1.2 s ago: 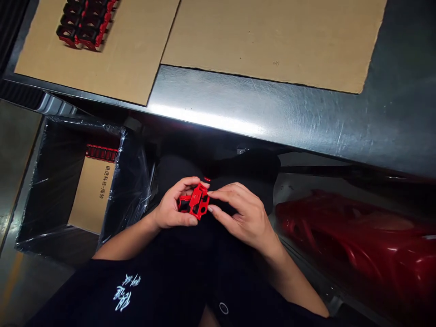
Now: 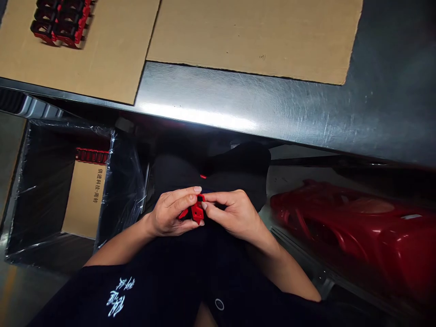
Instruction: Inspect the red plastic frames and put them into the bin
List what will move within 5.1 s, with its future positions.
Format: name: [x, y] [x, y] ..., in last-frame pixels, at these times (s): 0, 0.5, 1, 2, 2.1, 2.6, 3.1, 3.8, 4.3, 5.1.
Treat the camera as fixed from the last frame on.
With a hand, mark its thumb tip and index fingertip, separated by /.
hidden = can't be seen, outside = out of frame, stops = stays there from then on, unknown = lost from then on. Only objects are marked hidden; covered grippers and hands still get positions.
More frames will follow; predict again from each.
red and black plastic frame: [184, 213] [184, 216] [184, 217] [182, 214] [182, 213] [177, 207] [185, 213] stops
left hand: [204, 225]/[197, 195] [203, 224]/[199, 198] [204, 224]/[200, 199] [203, 228]/[198, 194] [203, 230]/[197, 192] [200, 231]/[191, 184] [204, 228]/[202, 191] [202, 232]/[201, 193] stops
right hand: [204, 204]/[192, 205] [200, 204]/[191, 206] [201, 206]/[191, 204] [202, 206]/[192, 202] [206, 207]/[192, 203] [207, 199]/[194, 195] [202, 200]/[200, 209] stops

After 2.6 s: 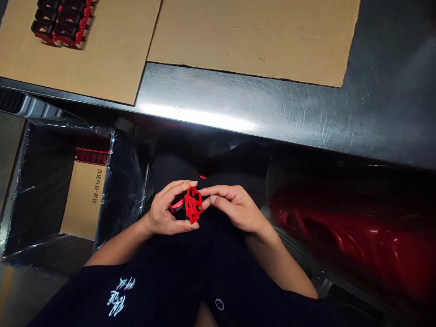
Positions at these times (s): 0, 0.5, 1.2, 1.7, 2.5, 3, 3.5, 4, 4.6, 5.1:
red and black plastic frame: [193, 204] [199, 212] [197, 212] [198, 212] [198, 211] [198, 212] [199, 214] [199, 214] [198, 214] [195, 206]
red and black plastic frame: [178, 207] [185, 213] [182, 213] [182, 213] [182, 211] [184, 212] [184, 214] [184, 214] [184, 214] [179, 207]
left hand: [200, 230]/[192, 184] [204, 228]/[203, 191] [202, 232]/[201, 193] [202, 234]/[202, 194] [201, 233]/[203, 192] [202, 233]/[204, 192] [201, 232]/[207, 195] [200, 233]/[206, 197] [200, 234]/[206, 196] [195, 234]/[194, 185]
right hand: [207, 199]/[194, 195] [202, 200]/[200, 209] [206, 204]/[200, 213] [208, 205]/[199, 213] [206, 205]/[200, 211] [206, 204]/[200, 210] [206, 205]/[202, 213] [204, 206]/[203, 215] [204, 204]/[205, 214] [202, 205]/[196, 202]

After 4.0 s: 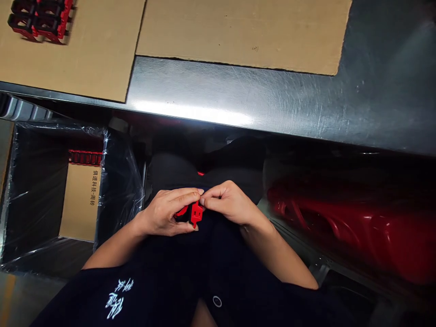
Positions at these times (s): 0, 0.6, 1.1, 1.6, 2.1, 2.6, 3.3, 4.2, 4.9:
red and black plastic frame: [197, 212] [196, 211] [192, 204] [193, 198] [191, 194] [189, 192] [187, 187] [91, 166] [112, 184]
red and black plastic frame: [182, 213] [182, 212] [177, 205] [177, 199] [175, 198] [174, 196] [167, 195] [84, 173] [117, 177]
left hand: [199, 230]/[203, 194] [199, 231]/[203, 193] [194, 232]/[190, 182] [195, 221]/[188, 178] [197, 212]/[188, 174] [196, 210]/[184, 171] [182, 207]/[177, 178] [98, 170]/[95, 166] [109, 176]/[110, 175]
right hand: [202, 203]/[201, 212] [202, 201]/[203, 211] [200, 202]/[194, 199] [200, 219]/[187, 206] [196, 211]/[190, 210] [195, 209]/[185, 203] [198, 194]/[192, 183] [186, 183]/[187, 177] [176, 179]/[181, 175]

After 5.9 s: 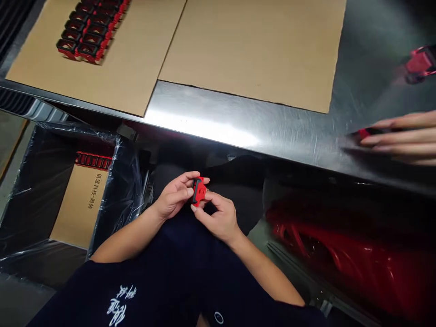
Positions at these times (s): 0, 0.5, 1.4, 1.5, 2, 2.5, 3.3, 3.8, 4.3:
red and black plastic frame: [198, 191] [193, 200] [194, 203] [193, 203] [195, 195] [194, 196] [195, 201] [196, 198] [197, 203]
left hand: [194, 191]/[199, 175] [189, 216]/[194, 183] [193, 217]/[203, 185] [193, 215]/[203, 182] [187, 206]/[192, 174] [198, 218]/[192, 177] [197, 214]/[177, 177] [198, 210]/[183, 185] [197, 210]/[182, 198]
right hand: [195, 204]/[195, 203] [194, 211]/[192, 208] [197, 208]/[196, 211] [201, 208]/[195, 209] [195, 210]/[194, 211] [193, 211]/[189, 211] [207, 201]/[201, 199] [194, 211]/[197, 192] [198, 210]/[197, 195]

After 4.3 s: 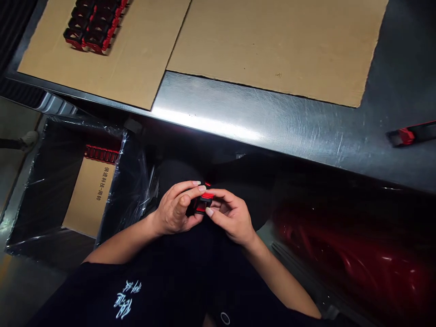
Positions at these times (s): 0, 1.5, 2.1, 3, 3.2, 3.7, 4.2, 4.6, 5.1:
red and black plastic frame: [204, 202] [202, 208] [194, 204] [196, 205] [196, 205] [192, 199] [88, 166] [120, 176] [118, 177]
left hand: [203, 209]/[189, 197] [198, 224]/[204, 188] [196, 231]/[200, 182] [203, 229]/[193, 186] [203, 228]/[193, 185] [200, 223]/[186, 181] [93, 161]/[91, 160] [116, 171]/[116, 176] [119, 170]/[115, 174]
right hand: [205, 210]/[204, 193] [209, 200]/[200, 195] [212, 196]/[209, 181] [205, 205]/[197, 201] [205, 208]/[195, 203] [197, 204]/[192, 203] [193, 196]/[192, 194] [184, 192]/[186, 191] [189, 195]/[190, 194]

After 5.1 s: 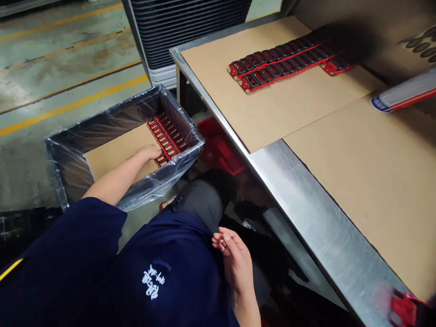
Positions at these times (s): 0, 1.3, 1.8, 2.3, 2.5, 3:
red and black plastic frame: [157, 154] hidden [170, 137] stops
left hand: [166, 152]/[159, 151] [252, 61]/[271, 50] unknown
right hand: [224, 233]/[220, 229] [247, 78]/[268, 59] [247, 81]/[266, 65] [247, 83]/[265, 66] [246, 85]/[263, 67] [245, 87]/[265, 65]

